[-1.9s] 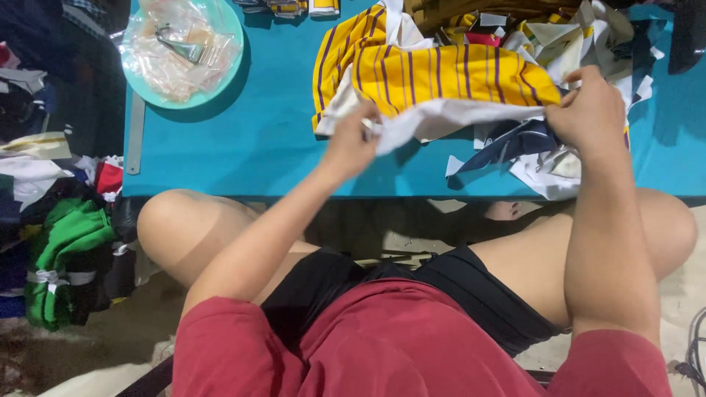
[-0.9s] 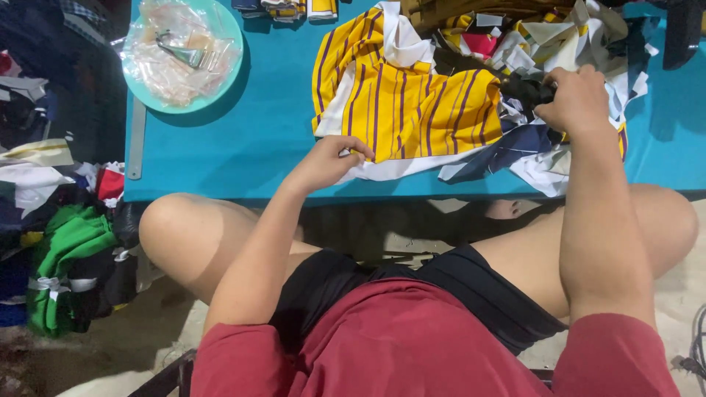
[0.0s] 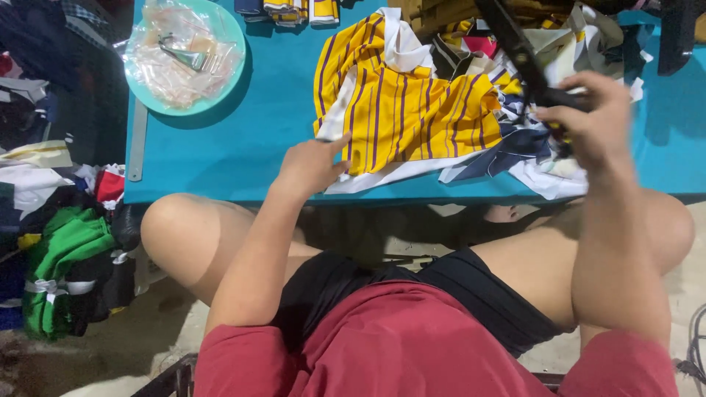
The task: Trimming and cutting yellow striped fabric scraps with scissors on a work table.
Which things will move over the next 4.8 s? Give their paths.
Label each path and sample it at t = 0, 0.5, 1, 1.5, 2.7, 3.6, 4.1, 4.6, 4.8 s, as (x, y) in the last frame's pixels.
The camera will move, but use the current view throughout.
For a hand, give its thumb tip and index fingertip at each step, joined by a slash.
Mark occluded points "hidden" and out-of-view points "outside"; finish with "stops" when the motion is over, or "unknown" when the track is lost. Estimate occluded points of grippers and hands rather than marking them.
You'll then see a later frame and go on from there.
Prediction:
yellow striped fabric with white edge: (410, 119) (411, 115) (411, 115) (411, 115) (411, 115) (417, 110) stops
large black scissors: (532, 77) (405, 135) (370, 172) (358, 189) (412, 109) (551, 46) (464, 92) (440, 121) (447, 117)
left hand: (345, 164)/(347, 138) (414, 187)/(410, 160) (357, 124)/(390, 107) (343, 128)/(347, 146) (331, 142)/(308, 141) (394, 161)/(405, 156) (399, 158)/(406, 148) (399, 148)/(403, 129) (407, 157)/(412, 129)
right hand: (545, 117)/(555, 92) (428, 151)/(426, 168) (403, 190)/(394, 207) (385, 227)/(375, 199) (408, 167)/(420, 131) (523, 98)/(563, 64) (467, 146)/(480, 113) (421, 153)/(428, 152) (425, 144)/(424, 145)

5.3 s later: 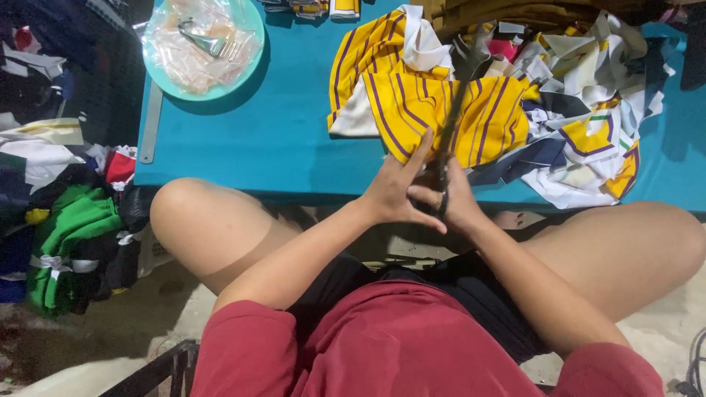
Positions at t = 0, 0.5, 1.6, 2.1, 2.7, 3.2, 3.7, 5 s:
large black scissors: (452, 124) (433, 110) (463, 109) (440, 114) (554, 96) (536, 88) (527, 85) (529, 79)
left hand: (447, 227)/(434, 134) (451, 234)/(431, 133) (351, 104)/(335, 120) (380, 120)/(386, 122) (391, 130)/(384, 124) (394, 150)/(386, 110) (427, 148)/(394, 161) (401, 165)/(407, 157)
right hand: (408, 190)/(429, 159) (402, 197)/(413, 178) (428, 165)/(446, 142) (416, 168)/(428, 157) (489, 110)/(531, 103) (481, 115)/(512, 108) (473, 121)/(501, 111) (472, 124)/(499, 111)

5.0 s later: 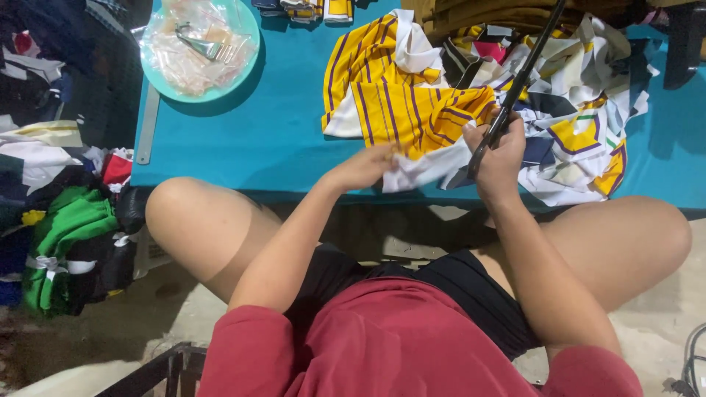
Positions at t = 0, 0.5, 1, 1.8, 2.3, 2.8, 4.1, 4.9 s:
yellow striped fabric with white edge: (419, 119) (419, 118) (417, 110) (420, 114) (425, 111) (421, 101) stops
large black scissors: (521, 79) (520, 85) (512, 86) (514, 85) (546, 131) (414, 213) (409, 195) (405, 199)
left hand: (395, 165)/(401, 157) (391, 166)/(416, 147) (379, 127)/(397, 103) (408, 159)/(417, 131) (383, 116)/(390, 90) (380, 124)/(376, 82) (392, 159)/(389, 94) (367, 128)/(394, 105)
right hand: (465, 124)/(492, 111) (465, 125)/(493, 112) (462, 124)/(490, 111) (466, 124)/(495, 106) (537, 197)/(513, 145) (438, 271)/(411, 236) (408, 254)/(403, 219) (402, 258)/(401, 223)

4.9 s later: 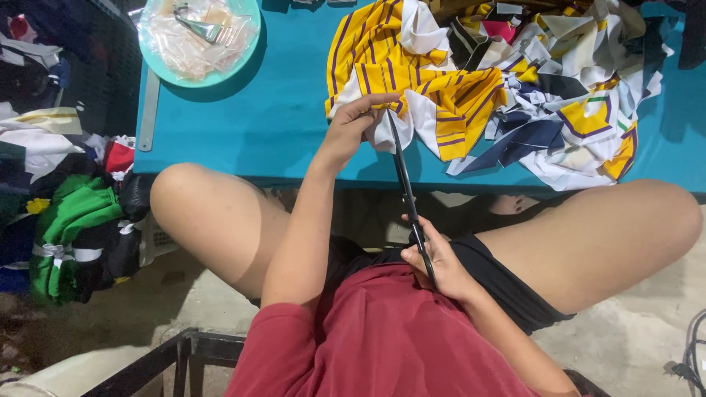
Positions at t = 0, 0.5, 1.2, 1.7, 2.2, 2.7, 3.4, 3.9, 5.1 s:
large black scissors: (406, 192) (409, 188) (407, 168) (407, 174) (406, 164) (405, 172) (413, 171) stops
left hand: (367, 120)/(395, 95) (392, 132)/(389, 87) (403, 142)/(392, 81) (387, 127)/(382, 83) (392, 138)/(387, 85) (394, 121)/(388, 82) (405, 149)/(397, 81) (405, 150)/(396, 80) (398, 133)/(394, 80)
right hand: (404, 252)/(402, 216) (412, 247)/(404, 213) (410, 236)/(399, 192) (409, 233)/(399, 194) (406, 230)/(401, 196) (405, 233)/(402, 197) (411, 236)/(408, 190) (412, 235)/(407, 188) (408, 231)/(407, 193)

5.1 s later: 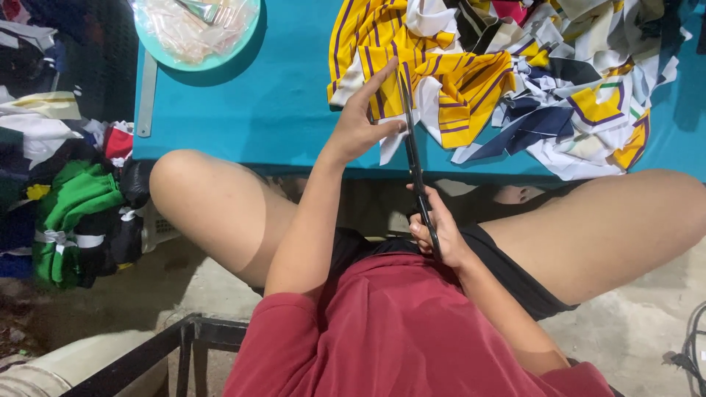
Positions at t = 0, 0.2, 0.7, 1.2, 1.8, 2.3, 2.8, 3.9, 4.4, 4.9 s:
left hand: (401, 124)/(397, 69) (408, 130)/(398, 68) (413, 134)/(402, 69) (413, 134)/(403, 70) (409, 115)/(405, 69) (403, 119)/(403, 73) (419, 129)/(407, 67) (396, 101)/(394, 65) (413, 124)/(403, 64) (414, 125)/(404, 62)

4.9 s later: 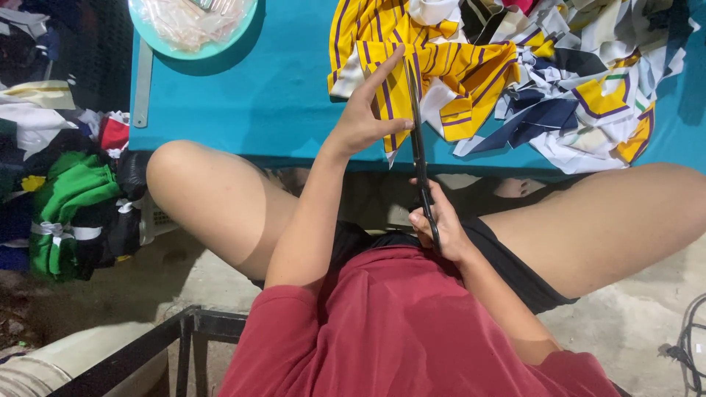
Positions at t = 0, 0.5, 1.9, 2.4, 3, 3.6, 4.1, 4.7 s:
large black scissors: (419, 152) (416, 152) (422, 153) (417, 153) (423, 153) (421, 153) (415, 162) (549, 89)
left hand: (414, 120)/(405, 55) (401, 94)/(399, 58) (419, 128)/(409, 60) (406, 104)/(407, 65) (415, 125)/(409, 57) (417, 125)/(409, 58) (370, 70)/(380, 56) (379, 92)/(403, 64)
right hand: (410, 214)/(412, 179) (409, 214)/(409, 179) (411, 212)/(412, 178) (410, 215)/(409, 180) (416, 217)/(412, 177) (411, 212)/(413, 177) (418, 226)/(425, 190) (518, 163)/(563, 102)

